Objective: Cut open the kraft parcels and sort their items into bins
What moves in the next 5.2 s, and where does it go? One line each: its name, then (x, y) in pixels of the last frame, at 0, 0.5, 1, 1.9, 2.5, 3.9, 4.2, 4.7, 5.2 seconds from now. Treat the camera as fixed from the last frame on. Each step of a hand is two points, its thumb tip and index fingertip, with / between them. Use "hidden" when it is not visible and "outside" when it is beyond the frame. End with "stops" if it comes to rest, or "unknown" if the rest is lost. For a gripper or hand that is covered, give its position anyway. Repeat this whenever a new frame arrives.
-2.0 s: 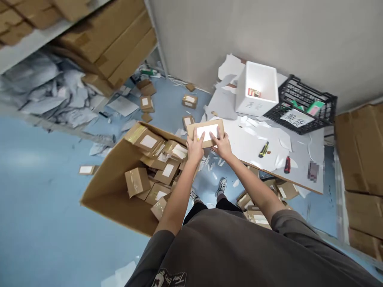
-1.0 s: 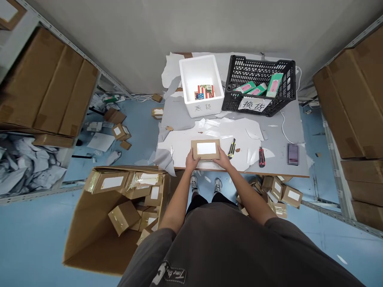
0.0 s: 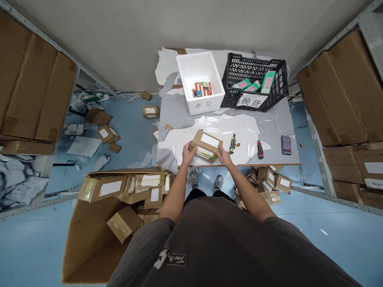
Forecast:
yellow and black utility knife: (233, 143) (233, 143) (233, 143) (233, 143) (233, 143) (233, 143) (233, 143) (233, 143) (232, 135)
left hand: (196, 147)/(191, 141) (210, 160)/(206, 147) (204, 146)/(203, 139) (206, 141)/(204, 135) (208, 166)/(207, 152) (205, 142)/(198, 135) stops
right hand: (214, 151)/(217, 146) (215, 153)/(215, 143) (214, 144)/(212, 137) (214, 140)/(212, 131) (216, 166)/(211, 153) (210, 139)/(209, 132) (213, 140)/(212, 132) (234, 142)/(236, 141) (228, 136)/(229, 131)

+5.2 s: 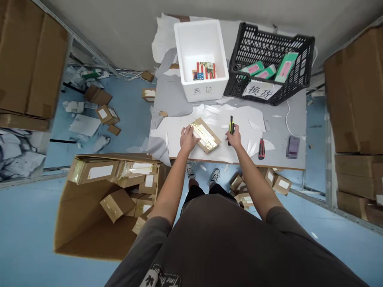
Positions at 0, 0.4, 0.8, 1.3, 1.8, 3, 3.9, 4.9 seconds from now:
small taped kraft parcel with white label: (205, 136) (202, 137) (203, 138) (202, 137) (203, 138) (206, 137) (197, 136) (193, 138)
yellow and black utility knife: (231, 130) (198, 125) (196, 126) (196, 125) (197, 127) (219, 151) (219, 141) (216, 146)
left hand: (200, 138)/(193, 126) (203, 137)/(194, 126) (202, 138)/(195, 126) (200, 138)/(194, 126) (200, 138)/(194, 126) (200, 137)/(194, 126) (203, 149)/(207, 141) (202, 150)/(204, 131)
right hand: (226, 131)/(230, 125) (199, 130)/(200, 127) (199, 131)/(200, 128) (201, 136)/(201, 127) (201, 140)/(201, 130) (220, 158)/(219, 153) (214, 137)/(218, 135) (212, 142)/(213, 146)

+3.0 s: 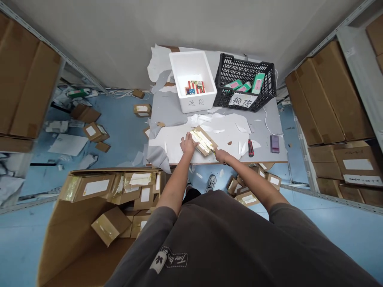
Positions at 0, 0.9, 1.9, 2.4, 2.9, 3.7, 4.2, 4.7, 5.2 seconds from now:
small taped kraft parcel with white label: (203, 141) (195, 140) (191, 143) stops
yellow and black utility knife: (215, 151) (215, 143) (212, 147) (211, 153) (216, 148) (215, 144) stops
left hand: (198, 141)/(191, 132) (201, 151)/(204, 144) (200, 153)/(200, 136) (201, 153)/(201, 138) (199, 143)/(202, 137) stops
right hand: (217, 158)/(216, 154) (209, 140)/(212, 138) (208, 145)/(209, 148) (207, 150)/(209, 155) (213, 147)/(212, 148) (212, 146)/(210, 145) stops

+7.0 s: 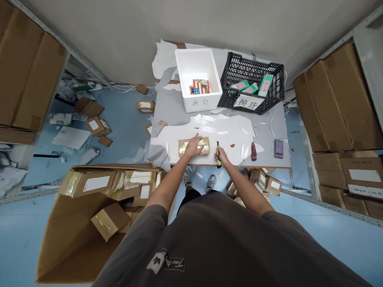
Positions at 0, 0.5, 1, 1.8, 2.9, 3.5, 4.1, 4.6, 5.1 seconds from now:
small taped kraft parcel with white label: (194, 147) (189, 144) (188, 144) (189, 143) (189, 142) (186, 143) stops
yellow and black utility knife: (218, 155) (212, 153) (206, 151) (215, 154) (215, 156) (213, 147) stops
left hand: (203, 146)/(202, 138) (186, 153)/(184, 147) (186, 157)/(193, 152) (197, 151)/(201, 144) (199, 148)/(200, 139) (195, 142)/(197, 138) stops

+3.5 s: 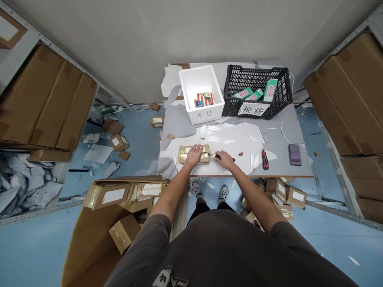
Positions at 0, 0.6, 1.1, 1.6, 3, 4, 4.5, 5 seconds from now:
small taped kraft parcel with white label: (193, 154) (194, 156) (194, 155) (194, 156) (193, 155) (190, 164) (203, 153) (205, 153)
left hand: (201, 153)/(203, 148) (202, 154)/(203, 150) (201, 155)/(203, 150) (201, 155)/(203, 149) (201, 155)/(203, 149) (193, 174)/(196, 157) (209, 162)/(201, 147) (202, 162)/(194, 153)

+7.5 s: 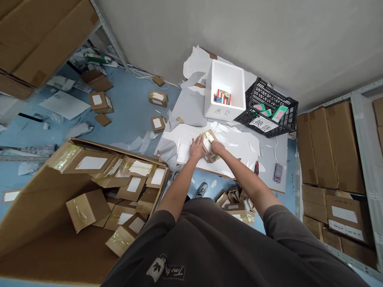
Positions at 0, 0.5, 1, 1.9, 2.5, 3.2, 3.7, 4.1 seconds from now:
yellow and black utility knife: (211, 143) (224, 161) (231, 167) (223, 157) (230, 165) (233, 167) (229, 159) (232, 151)
left hand: (212, 154)/(202, 135) (211, 154)/(202, 135) (213, 155)/(214, 146) (214, 163)/(217, 154) (212, 164)/(217, 153) (216, 155)/(218, 148) (215, 153)/(217, 148) (218, 144)/(218, 142)
right hand: (207, 152)/(210, 146) (222, 165)/(221, 162) (228, 163)/(229, 164) (224, 158)/(223, 161) (223, 160)/(226, 164) (230, 160)/(230, 165) (226, 159)/(225, 157) (228, 151)/(227, 149)

